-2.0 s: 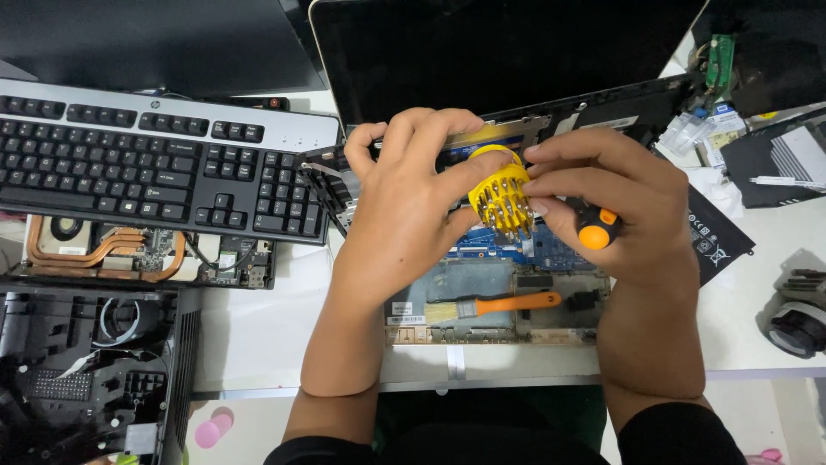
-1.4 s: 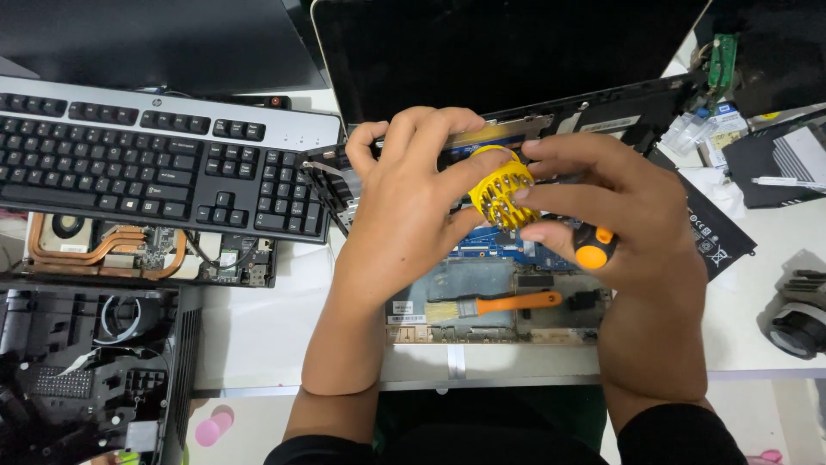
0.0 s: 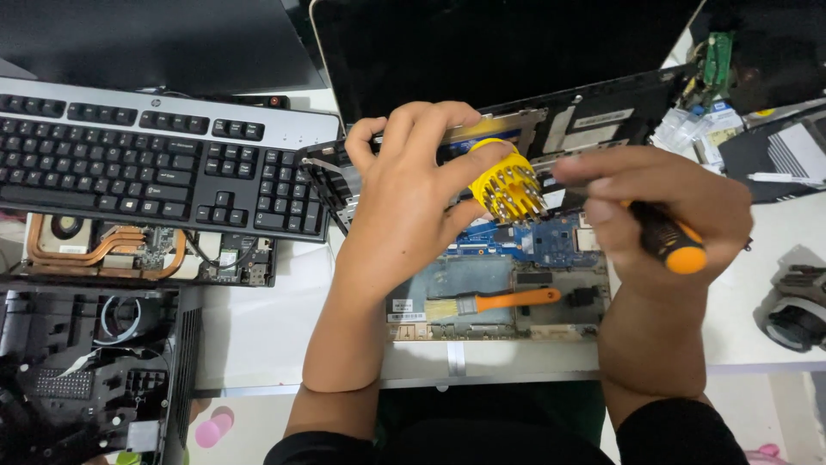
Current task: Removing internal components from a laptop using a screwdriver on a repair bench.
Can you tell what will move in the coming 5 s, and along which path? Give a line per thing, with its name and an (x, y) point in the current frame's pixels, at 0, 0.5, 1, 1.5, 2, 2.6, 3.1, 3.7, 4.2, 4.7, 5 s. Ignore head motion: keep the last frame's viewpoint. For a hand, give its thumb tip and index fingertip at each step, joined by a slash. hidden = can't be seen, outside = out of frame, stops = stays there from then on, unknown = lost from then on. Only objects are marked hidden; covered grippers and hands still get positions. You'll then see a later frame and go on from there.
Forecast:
yellow screwdriver bit holder: (505, 182) (509, 208) (516, 237) (510, 287) (506, 286) (491, 281) (484, 274) stops
orange and black screwdriver: (666, 238) (660, 278) (571, 267) (557, 299) (547, 311) (536, 301) (514, 278) (521, 272) (510, 271) (548, 270) (557, 301)
black laptop keyboard top case: (510, 145) (497, 176) (506, 200) (517, 235) (523, 237) (512, 225) (489, 206) (485, 204) (487, 204) (489, 213) (492, 224)
left hand: (478, 208)/(505, 151) (494, 233)/(508, 178) (498, 257)/(510, 219) (506, 308)/(517, 268) (497, 292)/(509, 303) (491, 292)/(490, 307) (487, 256)/(475, 265) (474, 239)/(473, 259) (483, 228)/(474, 252) (478, 235)/(476, 248) (464, 238)/(472, 245)
right hand: (595, 197)/(595, 190) (601, 224)/(613, 211) (505, 281)/(541, 211) (502, 308)/(519, 264) (500, 310)/(520, 269) (490, 310)/(504, 260) (491, 297)/(494, 250) (488, 267)/(483, 264) (490, 270)/(482, 259) (508, 266)/(503, 245) (520, 295)/(528, 269)

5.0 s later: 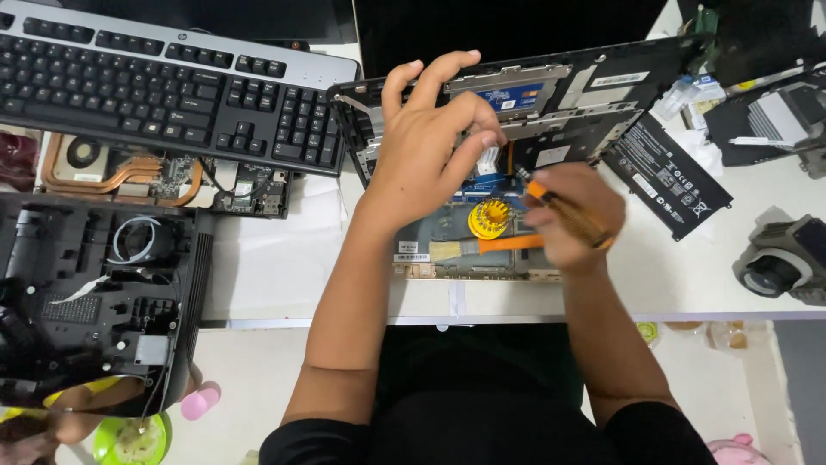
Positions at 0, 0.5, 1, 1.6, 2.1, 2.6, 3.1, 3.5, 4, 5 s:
orange and black screwdriver: (563, 209) (524, 187) (513, 184) (517, 184) (508, 189) (658, 136) (619, 76) (607, 83) (599, 85) (581, 72)
black laptop keyboard top case: (511, 116) (519, 115) (519, 110) (521, 112) (518, 119) (506, 101) (503, 91) (508, 89) stops
left hand: (484, 129)/(491, 141) (497, 123)/(496, 125) (499, 112)/(509, 114) (509, 125)/(514, 103) (499, 143)/(497, 161) (507, 62)/outside (514, 53)/(492, 14) (513, 53)/(493, 19) (514, 52)/(494, 19) (524, 49)/(497, 25)
right hand: (528, 206)/(537, 180) (529, 287)/(505, 183) (500, 193)/(509, 145) (501, 189)/(520, 148) (507, 197)/(508, 159) (623, 270)/(671, 79) (594, 92)/(597, 47) (592, 92)/(598, 62) (582, 95)/(587, 70) (586, 85)/(587, 71)

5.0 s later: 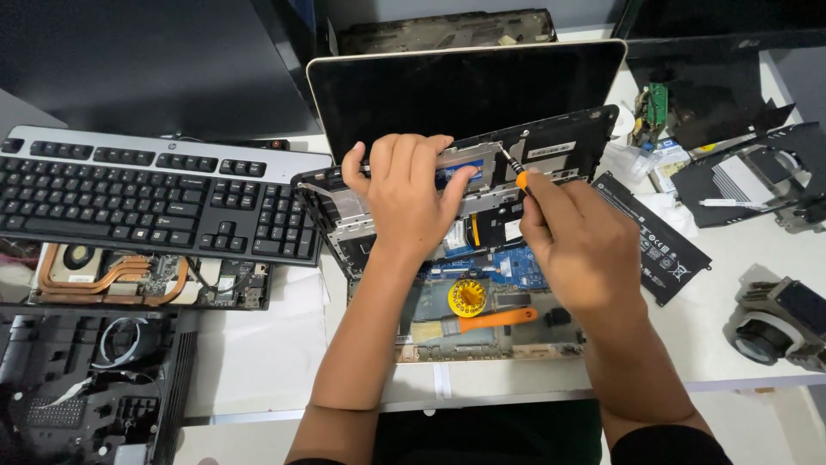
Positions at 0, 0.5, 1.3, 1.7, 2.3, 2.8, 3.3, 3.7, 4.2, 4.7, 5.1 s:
orange and black screwdriver: (525, 183) (536, 192) (531, 183) (536, 185) (524, 182) (550, 186) (528, 193) (544, 190) (537, 191) (532, 190) (530, 197)
right hand: (531, 196)/(531, 182) (533, 197)/(530, 174) (526, 196)/(524, 187) (544, 194)/(551, 181) (517, 209)/(518, 189) (527, 210)/(553, 177) (539, 234)/(513, 206) (551, 212)/(561, 168) (525, 239)/(538, 213) (546, 234)/(552, 219) (527, 254)/(532, 238)

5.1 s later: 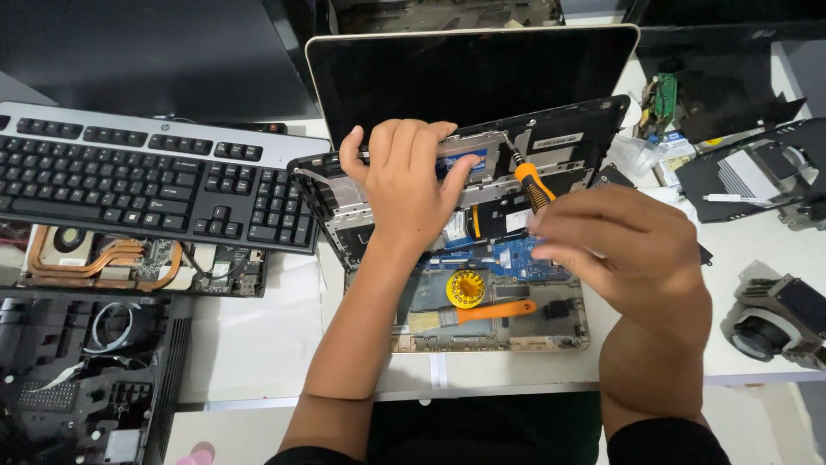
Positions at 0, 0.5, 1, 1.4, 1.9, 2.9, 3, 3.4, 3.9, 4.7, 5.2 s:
orange and black screwdriver: (534, 189) (543, 192) (549, 191) (546, 203) (549, 193) (560, 173) (566, 170) (572, 156) (563, 160) (561, 151) (566, 148)
left hand: (475, 151)/(447, 131) (474, 150)/(448, 130) (483, 157)/(448, 143) (476, 151)/(449, 148) (468, 144)/(470, 134) (488, 169)/(487, 175) (490, 169)/(493, 169) (485, 173)/(497, 151) (484, 169)/(498, 142) (486, 172)/(501, 144) (492, 177)/(503, 149)
right hand: (529, 248)/(536, 231) (543, 248)/(567, 212) (559, 257)/(566, 234) (548, 270)/(581, 206) (556, 246)/(556, 221) (569, 218)/(580, 206) (575, 206)/(597, 181) (589, 178)/(603, 174) (579, 181)/(586, 183) (580, 178)/(585, 163) (592, 177)/(621, 132)

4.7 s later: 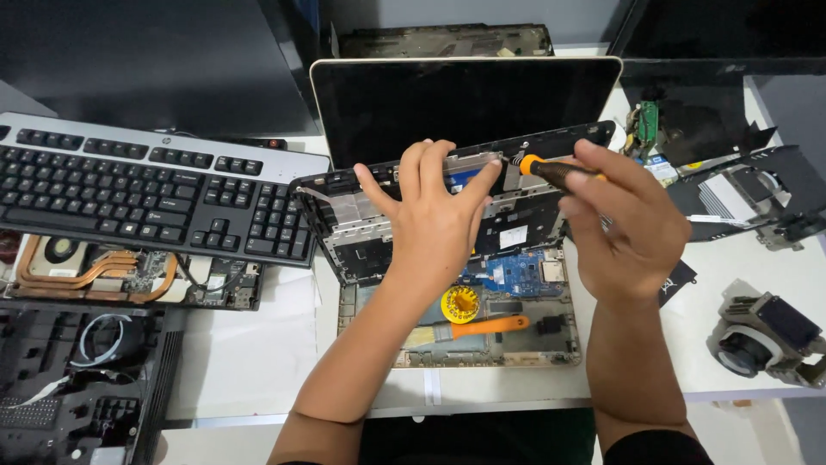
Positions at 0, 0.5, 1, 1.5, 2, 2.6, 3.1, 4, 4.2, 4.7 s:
orange and black screwdriver: (552, 171) (556, 168) (554, 172) (561, 167) (550, 175) (587, 163) (589, 208) (542, 302) (569, 286) (544, 281)
left hand: (481, 190)/(495, 164) (486, 195)/(497, 168) (484, 197)/(497, 167) (485, 195)/(499, 170) (489, 197)/(499, 170) (481, 194)/(498, 167) (447, 184)/(496, 163) (469, 179)/(497, 172) (470, 179)/(493, 173) (445, 175)/(481, 164)
right hand: (570, 196)/(574, 183) (581, 196)/(607, 155) (573, 198)/(581, 179) (575, 189)/(595, 169) (550, 191)/(577, 157) (620, 179)/(642, 153) (552, 190)/(552, 188) (526, 319)/(518, 288) (549, 289)/(551, 279) (543, 274)/(545, 262)

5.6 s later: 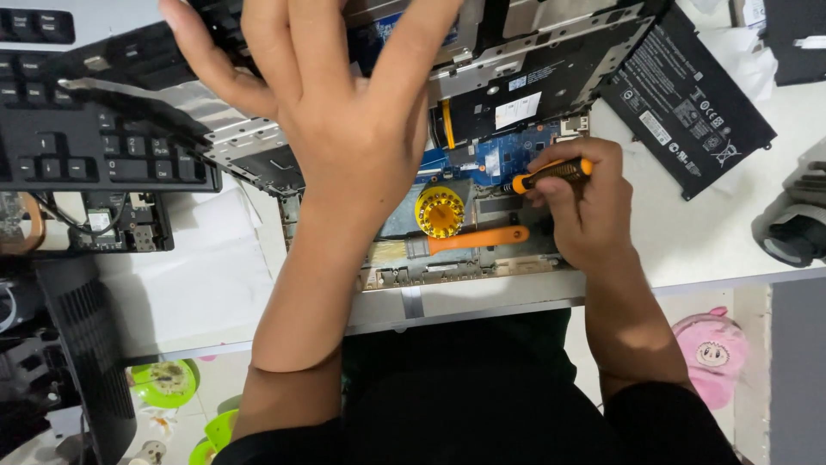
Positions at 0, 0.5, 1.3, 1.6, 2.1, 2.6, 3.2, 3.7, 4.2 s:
orange and black screwdriver: (549, 174) (634, 168) (628, 176) (601, 173) (581, 182) (546, 221) (518, 252) (542, 246) (644, 188)
black laptop keyboard top case: (413, 84) (463, 95) (477, 125) (504, 144) (465, 119) (443, 134) (453, 136) (457, 121) (468, 117)
orange-handled brush: (449, 243) (449, 243) (449, 243) (449, 243) (449, 243) (444, 250) (400, 251) stops
left hand: (368, 14)/outside (436, 74)/outside (344, 123)/(416, 138) (500, 94)/(518, 103) (468, 69)/(528, 40) (406, 79)/(495, 67) (406, 79)/(499, 52) (398, 44)/(509, 13) (404, 38)/outside
right hand: (547, 174)/(558, 154) (665, 170)/(681, 137) (651, 177)/(664, 137) (619, 173)/(628, 129) (587, 186)/(602, 143) (510, 243)/(495, 228) (497, 252)/(500, 237) (525, 239)/(522, 231) (626, 180)/(617, 172)

